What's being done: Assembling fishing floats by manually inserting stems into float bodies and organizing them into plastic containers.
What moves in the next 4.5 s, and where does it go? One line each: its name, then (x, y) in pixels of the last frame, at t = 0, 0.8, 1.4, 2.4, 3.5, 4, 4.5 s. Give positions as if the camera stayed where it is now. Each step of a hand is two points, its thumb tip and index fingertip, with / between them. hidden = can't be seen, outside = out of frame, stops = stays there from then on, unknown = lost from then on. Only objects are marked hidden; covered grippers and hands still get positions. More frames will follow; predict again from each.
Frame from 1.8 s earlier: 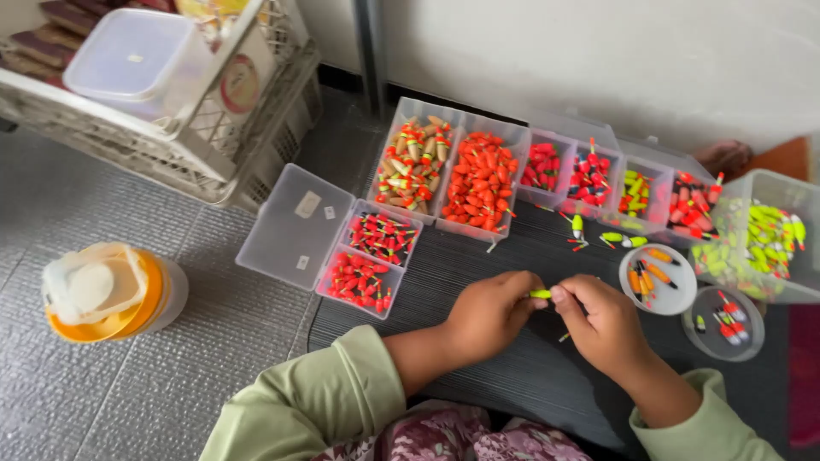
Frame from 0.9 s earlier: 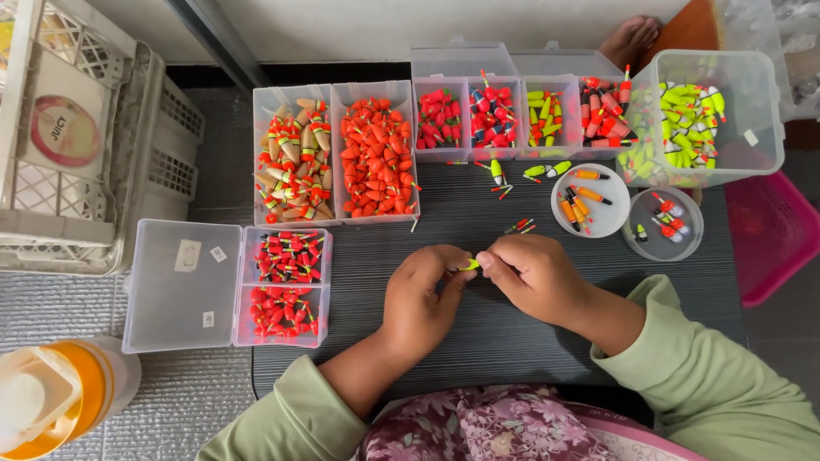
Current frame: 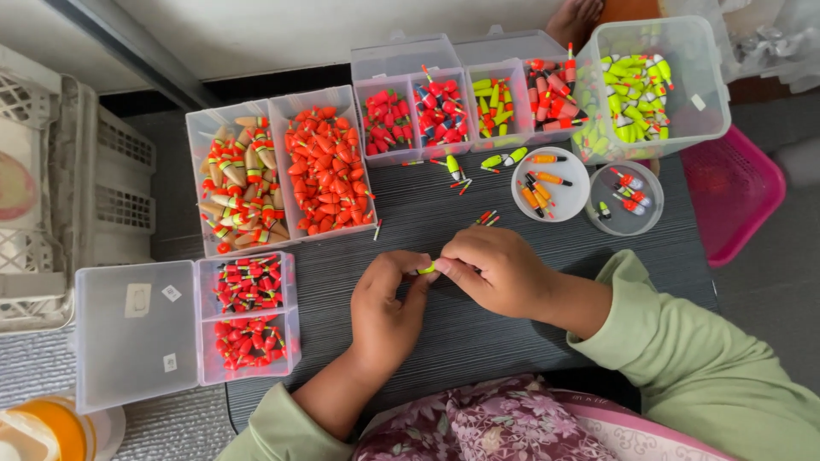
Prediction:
neon yellow float body with white end: (427, 269) (425, 276) (437, 271) (452, 281) (417, 256) stops
left hand: (431, 270)/(424, 263) (431, 275)/(428, 270) (442, 274)/(448, 259) (452, 286)/(437, 266) (471, 327)/(480, 320) (473, 320)/(469, 317) (470, 315)/(467, 311)
right hand: (441, 258)/(444, 266) (437, 264)/(473, 278) (577, 57)/(571, 47) (459, 286)/(448, 269) (531, 158)/(547, 157) (492, 167)/(497, 164) (489, 160)/(491, 160)

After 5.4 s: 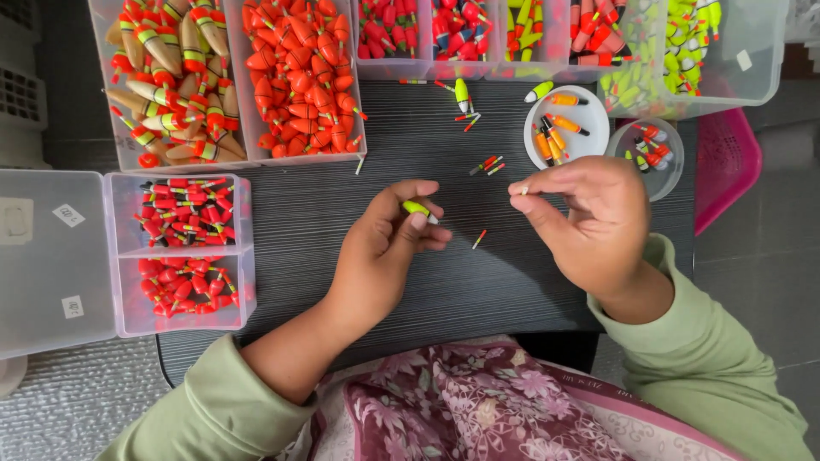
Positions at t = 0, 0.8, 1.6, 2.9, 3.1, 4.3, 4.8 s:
neon yellow float body with white end: (419, 211) (452, 238) (459, 244) (458, 240) (457, 241) (456, 240) (446, 228)
thin red-tipped float stem: (524, 191) (476, 240) (476, 241) hidden hidden hidden (473, 222)
left hand: (417, 213)/(432, 189) (452, 242)/(461, 220) (455, 248)/(458, 221) (455, 243)/(461, 231) (457, 243)/(455, 235) (451, 243)/(455, 233) (445, 236)/(442, 225)
right hand: (521, 202)/(549, 176) (481, 244)/(498, 219) (482, 233)/(486, 245) (478, 229)/(471, 243) (477, 227)/(474, 247) (474, 225)/(473, 258) (473, 226)/(470, 212)

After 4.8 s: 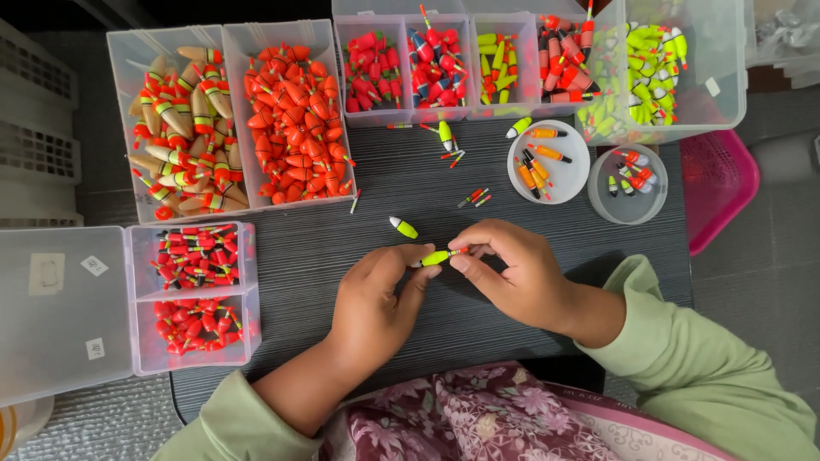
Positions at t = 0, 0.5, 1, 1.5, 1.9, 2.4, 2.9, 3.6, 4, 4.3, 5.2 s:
neon yellow float body with white end: (433, 259) (481, 222) hidden hidden hidden hidden hidden hidden hidden hidden hidden
neon yellow float body with black tip: (446, 134) (446, 134) (446, 134) (438, 129) (410, 247) (442, 281) (443, 289) (442, 294) (428, 270) (428, 273) (454, 301)
thin red-tipped float stem: (456, 252) (517, 226) hidden hidden hidden hidden hidden hidden hidden hidden hidden
thin red, yellow and white stem: (400, 127) (400, 127) (400, 127) (400, 127) (400, 127) (393, 126) (392, 126) (420, 184) (440, 228) (438, 258) (467, 299)
left hand: (431, 266)/(427, 256) (436, 268)/(422, 229) (428, 272)/(435, 257) (457, 324)/(461, 319) (410, 258)/(405, 232) (447, 292)/(443, 280) (443, 301)/(441, 289) (444, 305)/(442, 292) (436, 278)/(435, 258) (438, 279)/(435, 261) (457, 306)/(457, 296)
right hand: (456, 256)/(453, 242) (495, 229)/(501, 217) (667, 82)/(669, 72) (439, 150)/(455, 136) (423, 254)/(408, 240) (410, 159)/(405, 135) (411, 154)/(405, 135) (408, 174)/(409, 169) (443, 222)/(435, 209) (448, 251)/(441, 242) (478, 296)/(469, 303)

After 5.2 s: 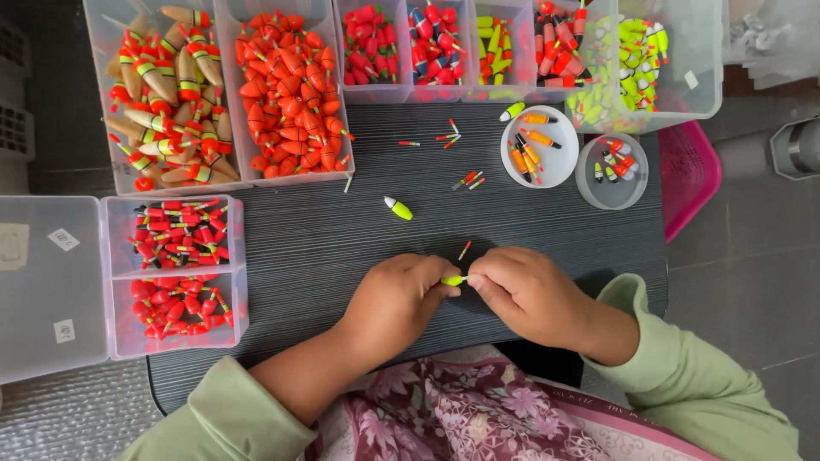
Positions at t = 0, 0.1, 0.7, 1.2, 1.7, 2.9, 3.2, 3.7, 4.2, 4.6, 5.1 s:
neon yellow float body with white end: (398, 207) (398, 207) (398, 207) (398, 207) (398, 207) (398, 207) (398, 207) (401, 207) (354, 121) stops
neon yellow float body with black tip: (451, 280) (449, 279) (450, 268) (434, 244) (443, 247) (451, 260) (442, 262) (437, 224) (445, 239) (450, 245) (443, 239)
thin red, yellow and white stem: (465, 278) (463, 278) (464, 270) (479, 194) (461, 219) stops
thin red, yellow and white stem: (477, 183) (477, 183) (477, 183) (476, 184) (464, 250) hidden hidden hidden (470, 243) (465, 244) (456, 239)
left hand: (454, 286)/(453, 276) (454, 284)/(451, 272) (455, 272)/(453, 258) (438, 251)/(438, 236) (445, 249)/(448, 236) (455, 263)/(457, 257) (454, 263)/(446, 254) (402, 231)/(420, 203) (440, 235)/(441, 243) (447, 243)/(449, 243) (442, 236)/(439, 228)
right hand: (476, 275)/(466, 282) (475, 275)/(467, 286) (475, 264)/(466, 277) (491, 192)/(488, 180) (474, 251)/(471, 247) (463, 256)/(464, 255) (457, 251)/(464, 269) (469, 223)/(474, 230) (480, 243)/(475, 231) (483, 234)/(472, 238) (467, 237)/(461, 235)

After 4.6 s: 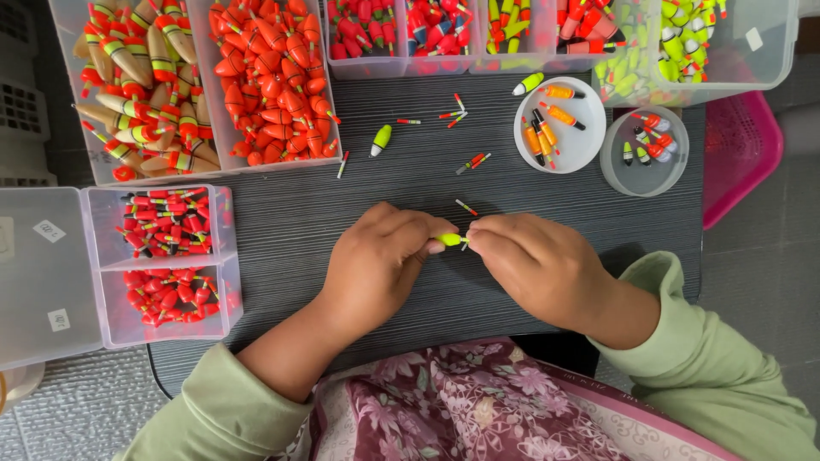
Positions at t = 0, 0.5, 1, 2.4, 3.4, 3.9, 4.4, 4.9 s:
neon yellow float body with white end: (528, 83) (528, 83) (528, 83) hidden (466, 136) (421, 269) (426, 293) (439, 289)
thin red, yellow and white stem: (466, 207) (466, 207) (466, 207) (466, 207) (466, 207) (467, 209) (477, 252) (475, 281)
left hand: (445, 239)/(447, 238) (440, 230)/(438, 222) (447, 236)/(436, 228) (405, 218)/(407, 202) (413, 226)/(411, 205) (436, 249)/(441, 234) (437, 272)/(451, 261) (449, 270)/(456, 255)
right hand: (485, 230)/(472, 234) (469, 229)/(464, 227) (468, 227)/(461, 227) (513, 97)/(529, 76) (475, 138)/(481, 131) (474, 223)/(477, 201) (485, 256)/(484, 252) (480, 287)/(501, 282)

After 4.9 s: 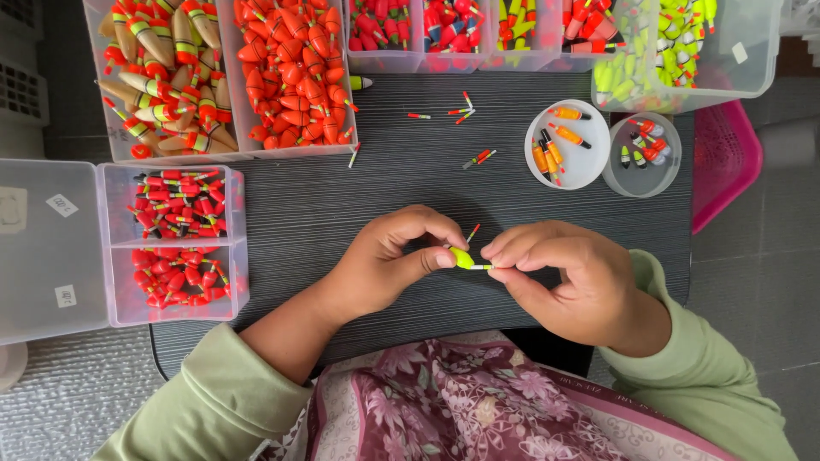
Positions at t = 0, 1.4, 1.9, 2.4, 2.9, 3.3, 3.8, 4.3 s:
neon yellow float body with white end: (360, 83) (355, 85) (432, 161) (471, 207) (454, 194) stops
neon yellow float body with white end: (461, 259) (419, 294) (355, 272) (355, 272) (355, 272) hidden hidden hidden
thin red, yellow and white stem: (483, 266) hidden hidden (475, 181) stops
thin white stem with red tip: (354, 155) (354, 155) (351, 152) (373, 149) (419, 171) (437, 171) stops
left hand: (459, 254)/(467, 240) (444, 283)/(449, 271) (428, 232)/(390, 219) (443, 235)/(400, 219) (453, 267)/(427, 236) (447, 270)/(431, 239) stops
right hand: (489, 270)/(511, 264) (368, 111)/(362, 82) (442, 175)/(448, 157) (481, 218)/(481, 204) (433, 11)/(428, 6) outside outside/(395, 2) (384, 1)/(387, 3)

